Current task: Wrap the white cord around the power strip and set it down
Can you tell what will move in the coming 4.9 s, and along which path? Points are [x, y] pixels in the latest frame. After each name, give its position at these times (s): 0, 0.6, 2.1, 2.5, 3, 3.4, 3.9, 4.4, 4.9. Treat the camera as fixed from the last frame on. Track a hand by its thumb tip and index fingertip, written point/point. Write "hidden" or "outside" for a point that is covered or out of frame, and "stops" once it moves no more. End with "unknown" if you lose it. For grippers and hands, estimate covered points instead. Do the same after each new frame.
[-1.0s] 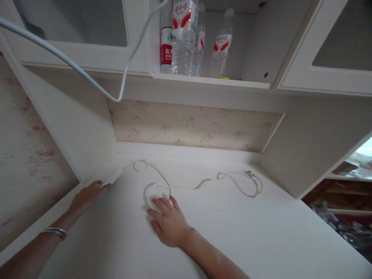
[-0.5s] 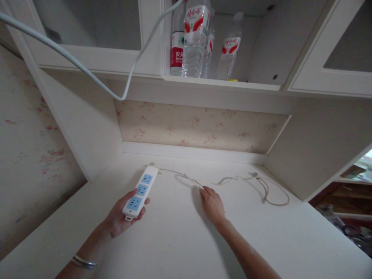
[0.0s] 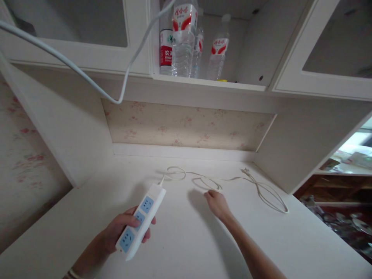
white power strip with blue sockets and cord: [141, 220] [145, 231] [156, 183] [149, 183] [129, 171] [160, 181] [163, 201] [161, 209] [167, 215]
left hand: [140, 223]/[151, 219] [147, 234]/[154, 225] [158, 193]/[150, 182] [143, 182]/[153, 182] [134, 173]/[133, 172] [157, 185]/[157, 174] [156, 209]/[167, 193] [148, 225]/[168, 204] [174, 243]/[174, 209]
right hand: [207, 193]/[206, 200] [172, 195]/[166, 191] [178, 202]/[176, 202] [187, 179]/[188, 179] [203, 194]/[206, 193] [187, 211]/[189, 213] [186, 170]/[187, 173] [191, 161]/[188, 160] [197, 156]/[196, 158]

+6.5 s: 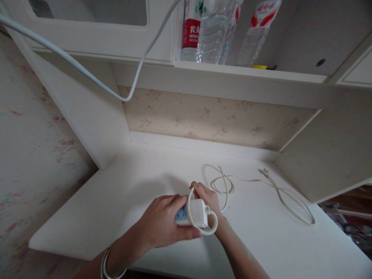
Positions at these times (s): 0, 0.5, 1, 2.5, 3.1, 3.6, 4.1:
white power strip with blue sockets and cord: [186, 213] [188, 203] [185, 193] [202, 225] [202, 225] [210, 243] [201, 212]
left hand: [199, 237]/[190, 208] [200, 220]/[195, 188] [194, 214]/[189, 182] [213, 258]/[203, 213] [217, 253]/[211, 204] [222, 268]/[220, 218] [208, 229]/[209, 195]
right hand: [194, 191]/[190, 189] [197, 207]/[193, 203] [198, 219]/[201, 224] [202, 189]/[211, 205] [206, 194]/[209, 211] [208, 190]/[208, 209] [202, 209]/[199, 210]

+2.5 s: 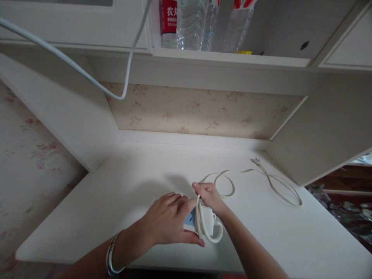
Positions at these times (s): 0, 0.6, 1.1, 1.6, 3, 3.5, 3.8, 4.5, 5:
white power strip with blue sockets and cord: [193, 219] [193, 218] [201, 236] [193, 206] [198, 223] [203, 230] [201, 215] [187, 182] [194, 198]
left hand: [204, 250]/[193, 206] [207, 245]/[200, 198] [211, 259]/[209, 210] [199, 222]/[198, 189] [194, 230]/[197, 214] [199, 238]/[204, 217] [197, 226]/[203, 206] [189, 193]/[188, 178] [187, 210]/[193, 195]
right hand: [193, 183]/[203, 198] [198, 188]/[202, 203] [199, 184]/[200, 202] [195, 203]/[192, 204] [204, 213]/[207, 204] [201, 186]/[207, 197] [196, 188]/[196, 202] [200, 218]/[205, 226] [204, 211]/[215, 211]

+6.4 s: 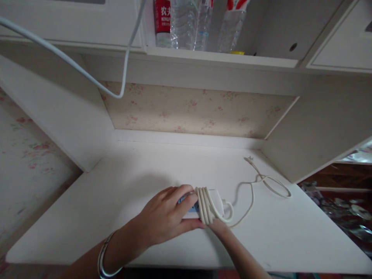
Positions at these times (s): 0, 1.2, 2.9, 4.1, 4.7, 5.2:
white power strip with blue sockets and cord: [199, 204] [206, 219] [195, 198] [193, 197] [205, 222] [202, 206]
left hand: [201, 228]/[198, 198] [198, 232]/[199, 219] [195, 221]/[188, 201] [180, 205]/[188, 200] [193, 227]/[195, 226] [190, 215]/[195, 212]
right hand: [196, 204]/[196, 207] [203, 209]/[209, 201] unknown

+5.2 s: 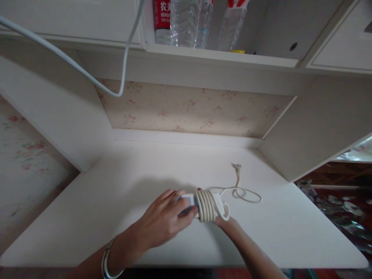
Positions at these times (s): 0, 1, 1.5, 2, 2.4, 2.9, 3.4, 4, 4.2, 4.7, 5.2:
white power strip with blue sockets and cord: [201, 205] [190, 197] [206, 214] [194, 188] [185, 178] [197, 204] [203, 212] [209, 213] [199, 197] [190, 178] [193, 186]
left hand: [190, 216]/[194, 213] [184, 205]/[188, 201] [195, 225]/[199, 220] [185, 202]/[191, 197] [178, 190]/[182, 187] [187, 212]/[190, 210] [192, 225]/[192, 223] [193, 225]/[195, 223] [184, 210]/[185, 210] [179, 191]/[187, 176] [185, 195]/[190, 185]
right hand: [198, 195]/[201, 206] [195, 190]/[204, 196] [193, 168]/[198, 179] unknown

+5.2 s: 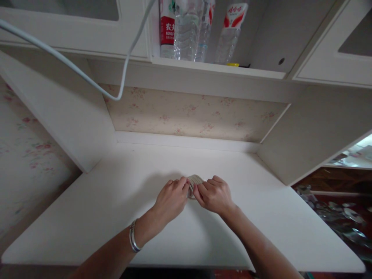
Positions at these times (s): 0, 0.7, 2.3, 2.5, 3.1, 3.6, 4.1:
white power strip with blue sockets and cord: [192, 186] [207, 214] [207, 219] [197, 199] [190, 193] [188, 194] [186, 194]
left hand: [184, 194]/[190, 185] [196, 226]/[198, 217] [188, 228]/[198, 224] [184, 211]/[189, 204] [181, 201]/[187, 197] [181, 204]/[186, 199] [183, 211]/[189, 203]
right hand: [196, 187]/[202, 193] [190, 177]/[197, 186] [186, 181]/[192, 196] [187, 197]/[190, 202] [190, 223]/[186, 227] [198, 206]/[191, 206] [192, 204]/[190, 209]

